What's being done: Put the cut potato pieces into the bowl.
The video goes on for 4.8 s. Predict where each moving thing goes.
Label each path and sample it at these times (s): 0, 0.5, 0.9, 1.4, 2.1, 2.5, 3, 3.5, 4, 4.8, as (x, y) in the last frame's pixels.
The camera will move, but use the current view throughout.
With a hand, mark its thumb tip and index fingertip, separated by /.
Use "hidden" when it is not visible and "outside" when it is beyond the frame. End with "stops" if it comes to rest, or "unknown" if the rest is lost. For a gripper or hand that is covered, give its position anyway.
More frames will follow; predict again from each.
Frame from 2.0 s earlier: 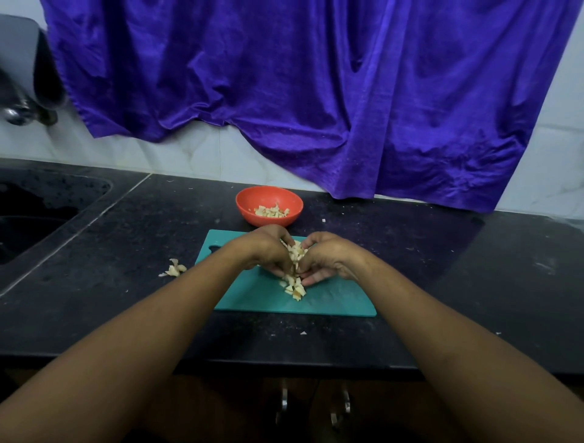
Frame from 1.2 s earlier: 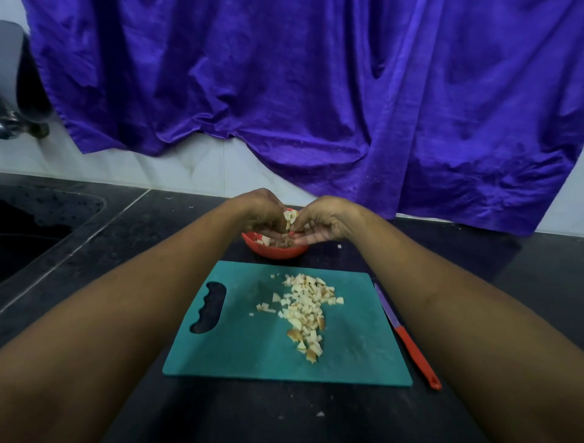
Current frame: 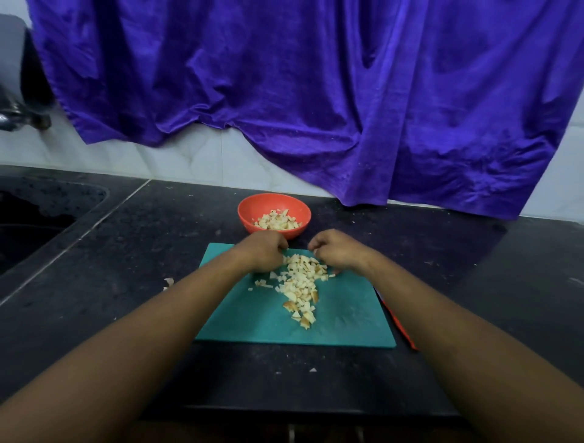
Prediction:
handful of cut potato pieces: (302, 269) (302, 269) (295, 280) (299, 257) (277, 215) (277, 223) hidden hidden hidden hidden
left hand: (276, 257)/(288, 248) (270, 274)/(281, 256) (284, 308)/(294, 279) (288, 273)/(294, 258) (266, 199)/(271, 201) (268, 214)/(271, 201) (264, 226)/(270, 221) (276, 282)/(283, 281) (293, 332)/(283, 278) (292, 305)/(299, 286)
right hand: (320, 253)/(307, 252) (325, 267)/(319, 257) (301, 308)/(295, 277) (303, 276)/(299, 267) (290, 201)/(287, 198) (285, 203)/(272, 203) (297, 208)/(282, 202) (338, 275)/(328, 273) (307, 332)/(303, 283) (307, 299)/(301, 281)

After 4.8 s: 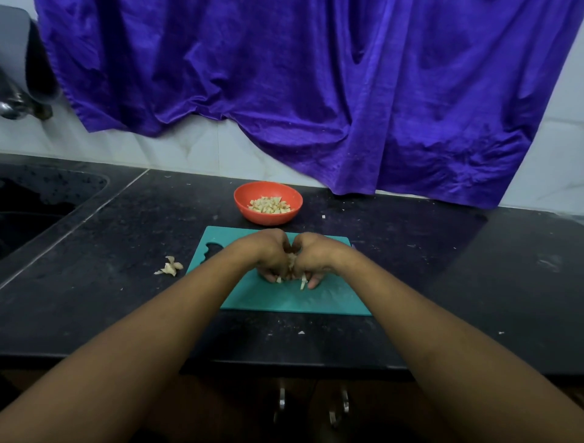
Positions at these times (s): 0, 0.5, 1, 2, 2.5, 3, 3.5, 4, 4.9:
handful of cut potato pieces: (292, 264) (293, 226) (270, 204) hidden hidden hidden hidden hidden hidden
handful of cut potato pieces: hidden (286, 267) (286, 267) (286, 267) (286, 267) (287, 270) (288, 265) (287, 264) (270, 201)
left hand: (284, 279)/(290, 263) (282, 234)/(291, 225) (268, 185)/(271, 188) (273, 247)/(276, 242) (264, 251)/(275, 244) (278, 275)/(284, 267) (287, 275)/(280, 253) (279, 273)/(284, 267) (259, 181)/(268, 184)
right hand: (298, 275)/(292, 259) (294, 235)/(289, 230) (287, 186)/(280, 188) (312, 245)/(304, 247) (290, 246)/(280, 239) (290, 277)/(293, 264) (293, 271)/(298, 259) (291, 268)/(291, 267) (284, 182)/(282, 186)

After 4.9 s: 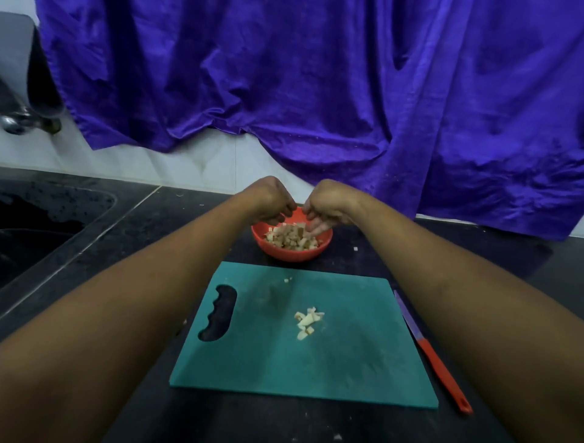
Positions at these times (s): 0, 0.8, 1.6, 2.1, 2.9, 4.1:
left hand: (282, 209)/(292, 212) (281, 276)/(292, 273) (300, 342)/(296, 318) (300, 337)/(301, 322) (299, 330)/(298, 325) (289, 325)/(292, 321)
right hand: (312, 211)/(308, 214) (314, 282)/(298, 273) (310, 336)/(309, 312) (314, 341)/(311, 303) (325, 337)/(315, 323) (312, 338)/(304, 328)

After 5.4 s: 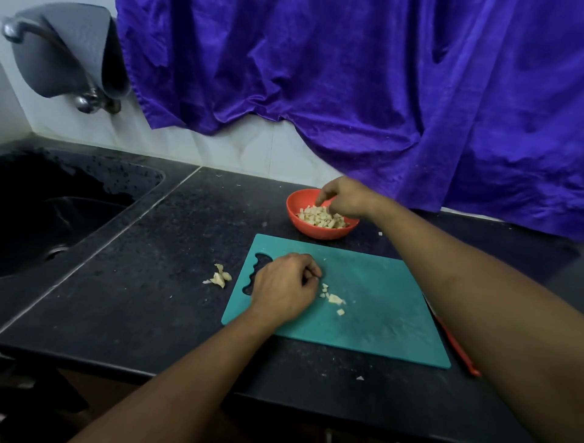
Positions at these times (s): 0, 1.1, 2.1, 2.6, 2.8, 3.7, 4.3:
small bunch of potato bits: (335, 300) (332, 296) (332, 282) (323, 272) (316, 278) stops
left hand: (312, 275)/(318, 272) (327, 300)/(327, 294) (326, 291)/(330, 285) (316, 266)/(326, 277) (315, 271)/(328, 279) (318, 262)/(324, 274) (317, 260)/(324, 274)
right hand: (332, 210)/(316, 205) (337, 307)/(336, 297) (339, 297)/(337, 290) (345, 265)/(331, 264) (355, 282)/(349, 280) (341, 302)/(338, 294) (334, 271)/(325, 265)

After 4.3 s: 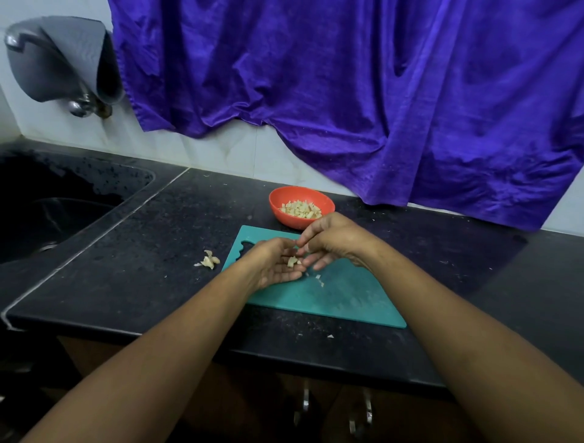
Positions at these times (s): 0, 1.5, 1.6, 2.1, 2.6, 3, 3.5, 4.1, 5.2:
small bunch of potato bits: (292, 261) (290, 258) (290, 258) (289, 258) (290, 258) (290, 259) (291, 260) (293, 258) (290, 194)
left hand: (295, 243)/(301, 256) (292, 239)/(301, 253) (292, 239)/(301, 253) (292, 239)/(300, 252) (293, 239)/(301, 253) (293, 240)/(301, 253) (293, 238)/(300, 253) (286, 232)/(300, 252) (299, 193)/(301, 192)
right hand: (309, 251)/(301, 246) (314, 267)/(313, 261) (309, 277)/(310, 271) (310, 267)/(310, 269) (328, 276)/(319, 281) (317, 273)/(315, 277) (324, 251)/(322, 249) (301, 245)/(298, 238) (319, 259)/(322, 259)

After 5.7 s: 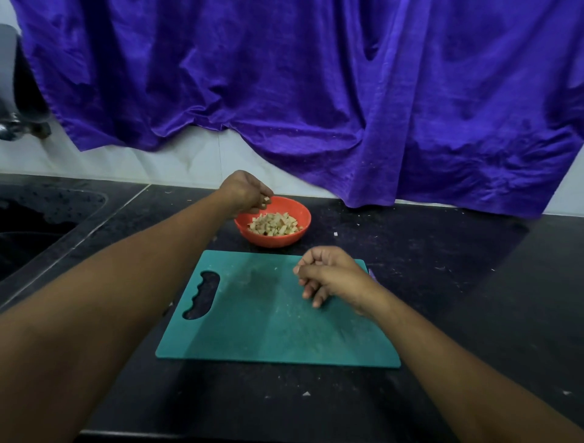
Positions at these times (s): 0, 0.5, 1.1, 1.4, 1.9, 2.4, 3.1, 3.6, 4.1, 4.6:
single small potato piece: (335, 234) (335, 234) (335, 234) (335, 234) (291, 253) (229, 279) (175, 302) stops
left hand: (258, 199)/(268, 198) (258, 210)/(268, 203) (297, 262)/(304, 254) (296, 275)/(299, 266) (295, 273)/(299, 266) (189, 255)/(194, 254) (157, 267)/(163, 265) (280, 300)/(278, 290) (274, 337)/(266, 307) (271, 345)/(267, 304)
right hand: (294, 271)/(299, 272) (311, 250)/(315, 252) (348, 234)/(345, 234) (340, 237)/(335, 230) (335, 243)/(333, 242) (235, 279)/(229, 278) (221, 261)/(220, 263) (384, 305)/(384, 301) (394, 313)/(394, 311) (364, 314)/(363, 301)

